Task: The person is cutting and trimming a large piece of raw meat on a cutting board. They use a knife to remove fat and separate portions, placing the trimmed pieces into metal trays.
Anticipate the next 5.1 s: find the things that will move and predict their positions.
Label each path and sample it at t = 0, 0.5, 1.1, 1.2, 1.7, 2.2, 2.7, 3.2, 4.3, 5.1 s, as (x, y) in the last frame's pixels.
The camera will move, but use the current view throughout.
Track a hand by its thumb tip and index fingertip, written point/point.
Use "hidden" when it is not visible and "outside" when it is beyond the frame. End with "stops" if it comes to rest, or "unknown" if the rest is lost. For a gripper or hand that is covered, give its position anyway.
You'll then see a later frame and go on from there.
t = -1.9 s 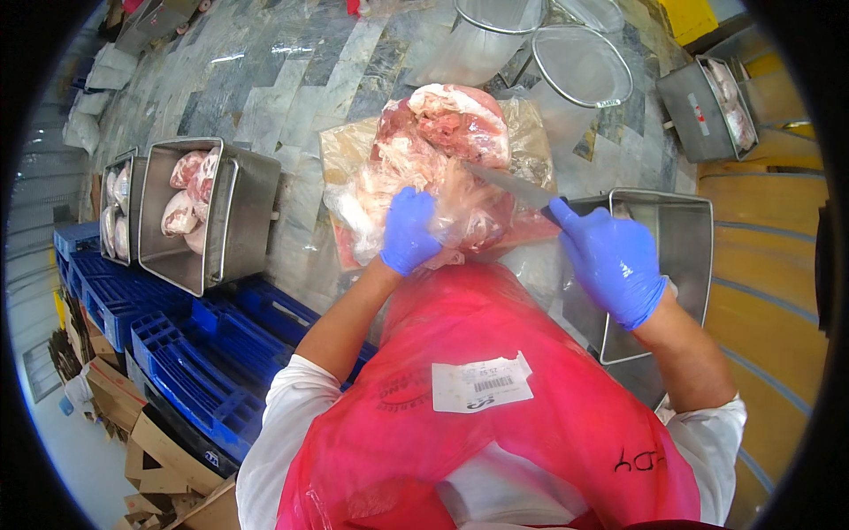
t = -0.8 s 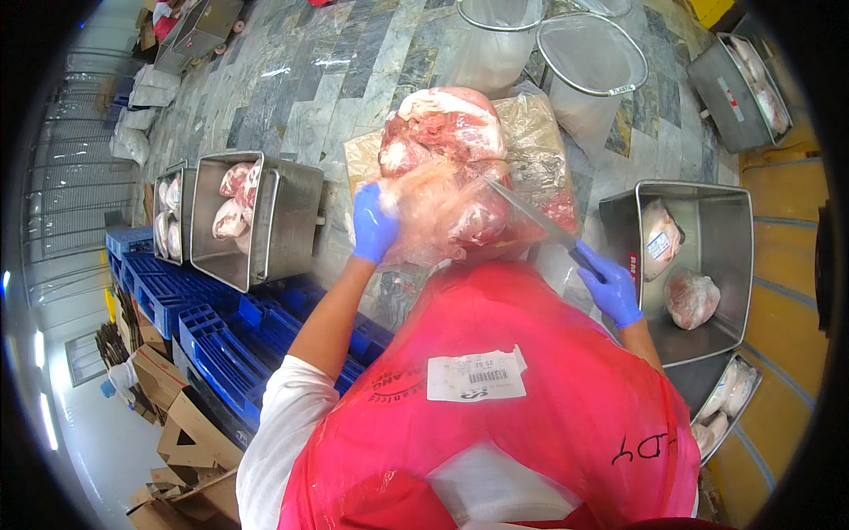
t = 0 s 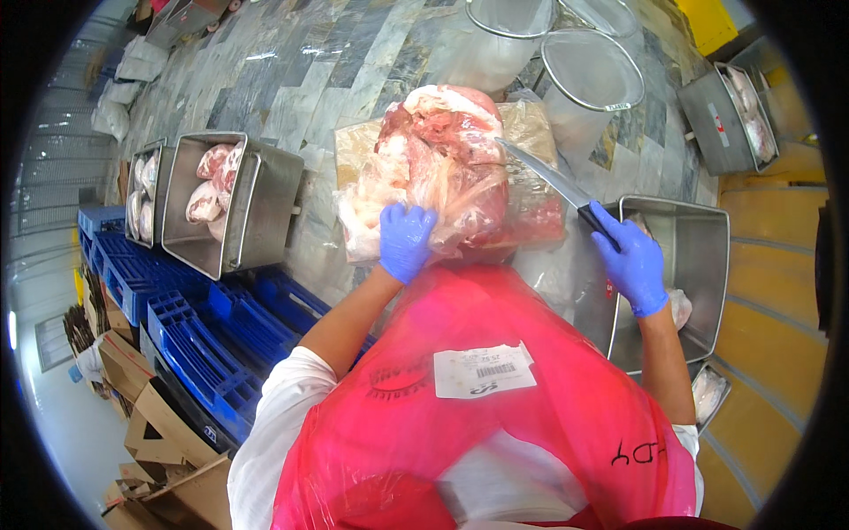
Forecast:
large knife with black handle: (562, 187) (555, 211) (542, 212) (530, 206) (486, 190) (524, 189) (521, 203) (514, 208) (527, 194) (518, 192)
large piece of raw meat: (438, 159) (442, 166) (432, 178) (432, 178) (430, 177) (428, 176) (433, 168) stops
clear plastic meat wrapping: (405, 209) (388, 202) (380, 202) (380, 202) (384, 204) (377, 206) (379, 197) (379, 200) (386, 195) (385, 207)
left hand: (425, 233)/(433, 215) (385, 225)/(396, 205) (383, 190)/(372, 179) (384, 188)/(372, 177) (398, 189)/(381, 175) (391, 190)/(378, 180) (382, 184)/(369, 176) (379, 182)/(362, 169) (388, 175)/(369, 164) (384, 186)/(371, 178)
right hand: (597, 239)/(595, 206) (597, 266)/(595, 233) (605, 255)/(588, 221) (594, 240)/(575, 211) (542, 207)/(525, 188) (580, 213)/(552, 187) (569, 233)/(552, 206) (551, 242)/(542, 216) (581, 223)/(560, 190) (560, 228)/(547, 201)

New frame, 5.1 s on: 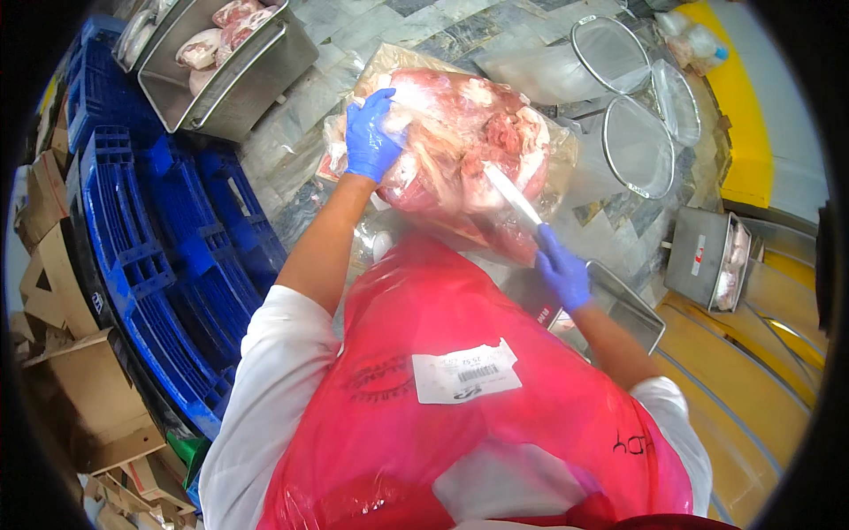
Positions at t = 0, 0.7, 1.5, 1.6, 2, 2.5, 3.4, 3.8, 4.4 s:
large knife with black handle: (520, 203) (541, 238) (522, 232) (507, 216) (545, 196) (524, 195) (522, 254) (527, 224) (538, 196)
left hand: (406, 122)/(398, 107) (401, 135)/(395, 120) (392, 123)/(380, 110) (393, 125)/(380, 111) (394, 117)/(383, 104) (388, 111)/(379, 100) (395, 106)/(385, 97) (401, 109)/(388, 94) (388, 108)/(381, 98)
right hand: (538, 255)/(542, 227) (547, 287)/(562, 260) (589, 264)/(570, 226) (576, 253)/(553, 213) (594, 230)/(579, 202) (549, 226)/(544, 202) (582, 295)/(563, 253) (593, 258)/(566, 230) (583, 208)/(559, 194)

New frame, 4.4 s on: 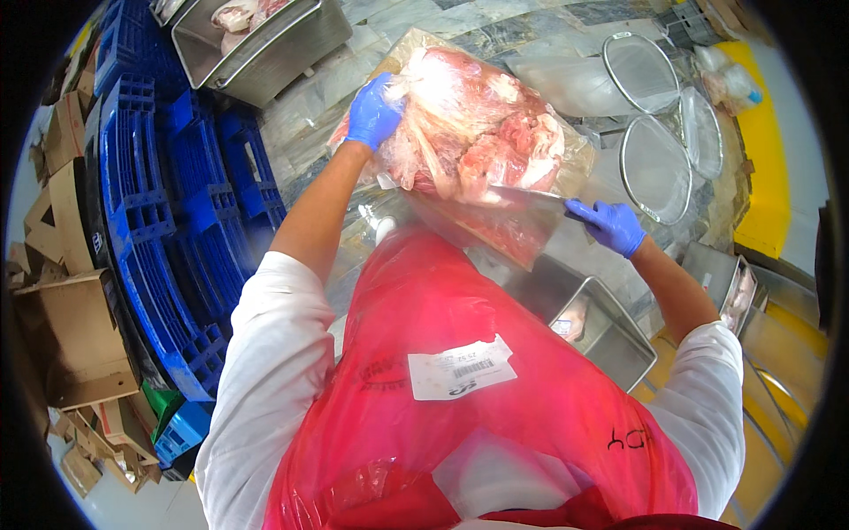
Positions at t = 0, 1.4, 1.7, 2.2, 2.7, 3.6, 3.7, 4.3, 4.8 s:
clear plastic meat wrapping: (401, 118) (425, 220) (419, 231) (392, 260) (417, 223) (430, 226) (430, 228) (413, 242) (406, 224)
left hand: (405, 93)/(400, 83) (438, 193)/(440, 174) (424, 220)/(425, 209) (381, 262)/(383, 254) (416, 198)/(435, 162) (412, 187)/(434, 150) (414, 190)/(435, 153) (453, 202)/(455, 202) (422, 187)/(430, 183)
right hand: (590, 222)/(567, 204) (489, 186)/(501, 144) (468, 190)/(471, 147) (460, 184)/(454, 156) (465, 179)/(466, 171) (461, 246)/(459, 237) (461, 248)/(460, 239) (440, 256)/(440, 248) (445, 210)/(438, 205)

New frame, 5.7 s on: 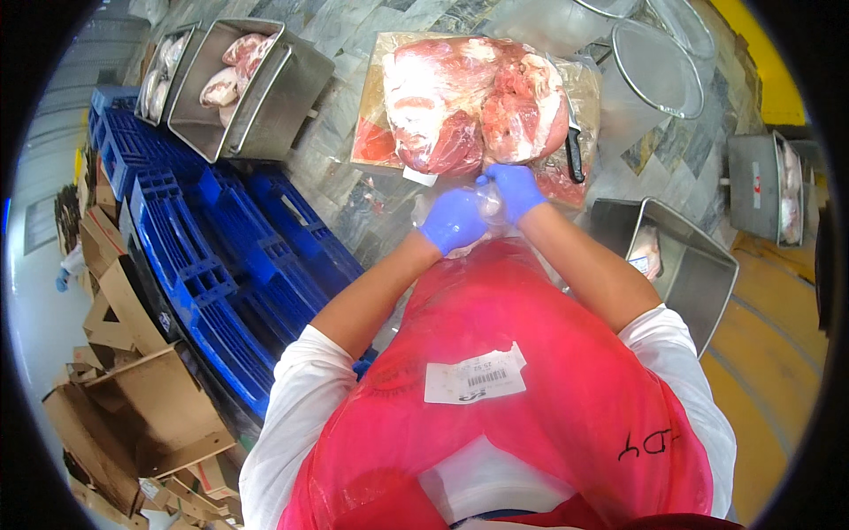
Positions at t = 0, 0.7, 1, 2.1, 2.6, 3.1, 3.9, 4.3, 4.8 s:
large piece of raw meat: (474, 103) (474, 103) (474, 103) (474, 93) (470, 97) (472, 99) (473, 87) (476, 90) (481, 88)
clear plastic meat wrapping: (478, 212) (471, 195) (471, 196) (467, 186) (467, 190) (465, 192) (472, 178) (482, 187) (473, 183)
left hand: (494, 219)/(490, 202) (455, 174)/(446, 174) (448, 172)/(440, 173) (445, 156)/(438, 153) (442, 152)/(437, 150) (446, 154)/(443, 155) (446, 142)/(441, 143) stops
right hand: (482, 166)/(479, 170) (494, 153)/(496, 165) (498, 163)/(495, 173) (485, 157)/(487, 162) (494, 158)/(500, 163) (498, 174)/(503, 175) (498, 146)/(499, 155) (503, 156)/(512, 163) (487, 140)/(483, 150)

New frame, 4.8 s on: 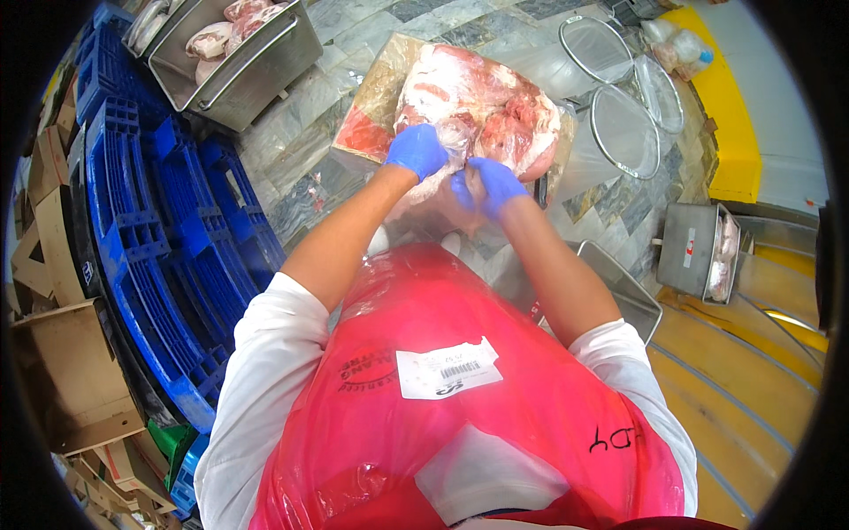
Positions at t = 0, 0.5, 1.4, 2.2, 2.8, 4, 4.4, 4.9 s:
large knife with black handle: (541, 185) (541, 185) hidden hidden hidden (546, 156) (551, 160) (578, 181)
clear plastic meat wrapping: (442, 192) (446, 196) (457, 195) (447, 193) (447, 191) (429, 208) (412, 196) (428, 200)
left hand: (434, 146)/(428, 146) (441, 146)/(435, 147) (446, 151)/(439, 152) (442, 150)/(434, 152) (440, 143)/(429, 142) (437, 166)/(439, 160) (426, 160)/(424, 154) (446, 181)/(440, 167)
right hand: (466, 156)/(457, 164) (478, 163)/(472, 169) (477, 175)/(482, 182) (471, 177)/(470, 188) (491, 166)/(485, 178) (537, 193)/(548, 192) (543, 200)/(550, 201) (592, 235)/(604, 214)

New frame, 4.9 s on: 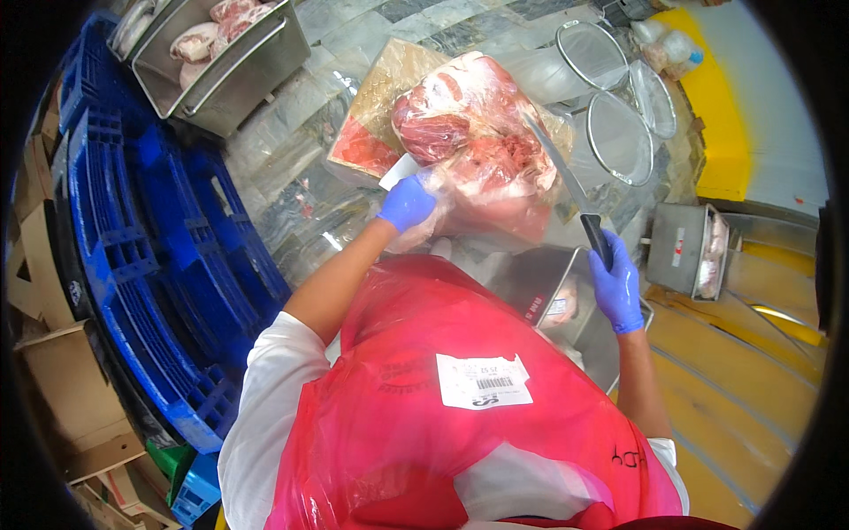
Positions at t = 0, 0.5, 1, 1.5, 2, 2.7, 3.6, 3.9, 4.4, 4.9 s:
large knife with black handle: (580, 199) (526, 166) (518, 168) (453, 104) (500, 143) (496, 118) (505, 195) (520, 206) (557, 181) (552, 168)
clear plastic meat wrapping: (424, 212) (432, 209) (448, 203) (450, 205) (430, 210) (433, 207) (420, 195) (412, 191) (407, 200) (425, 188)
left hand: (444, 193)/(436, 177) (459, 197)/(456, 177) (473, 203)/(474, 178) (467, 196)/(472, 178) (440, 177)/(441, 165) (444, 173)/(450, 161) (417, 143)/(427, 143) (420, 133)/(427, 132) (407, 159)/(413, 157) (444, 145)/(448, 141)
right hand: (592, 253)/(604, 231) (586, 213)/(564, 173) (571, 208)/(555, 179) (439, 85)/(448, 66) (538, 145)/(536, 139) (550, 100)/(530, 93) (531, 245)/(525, 218) (538, 259)/(542, 231) (590, 221)/(583, 196) (608, 213)/(594, 181)

